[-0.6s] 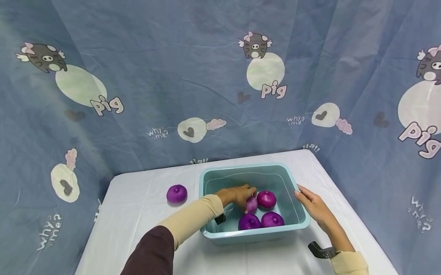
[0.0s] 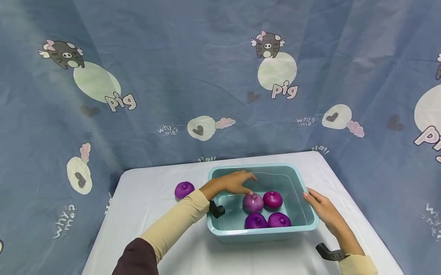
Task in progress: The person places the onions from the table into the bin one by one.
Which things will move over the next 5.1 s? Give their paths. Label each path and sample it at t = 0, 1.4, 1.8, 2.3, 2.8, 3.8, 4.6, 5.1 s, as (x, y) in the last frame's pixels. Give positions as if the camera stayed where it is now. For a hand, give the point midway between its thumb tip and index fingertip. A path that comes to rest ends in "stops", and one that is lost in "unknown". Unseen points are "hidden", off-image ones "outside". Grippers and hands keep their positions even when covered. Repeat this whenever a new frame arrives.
dark purple onion: (184, 191) (186, 191) (186, 191) (184, 190) (187, 183) (224, 178) (243, 191) (247, 200)
left hand: (247, 186) (184, 187) (183, 188) (182, 188) (185, 181) (221, 177) (240, 191) (243, 200)

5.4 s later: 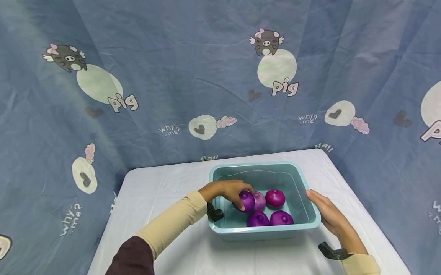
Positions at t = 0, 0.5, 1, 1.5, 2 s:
dark purple onion: (245, 201) (244, 210) stops
left hand: (241, 201) (241, 209) stops

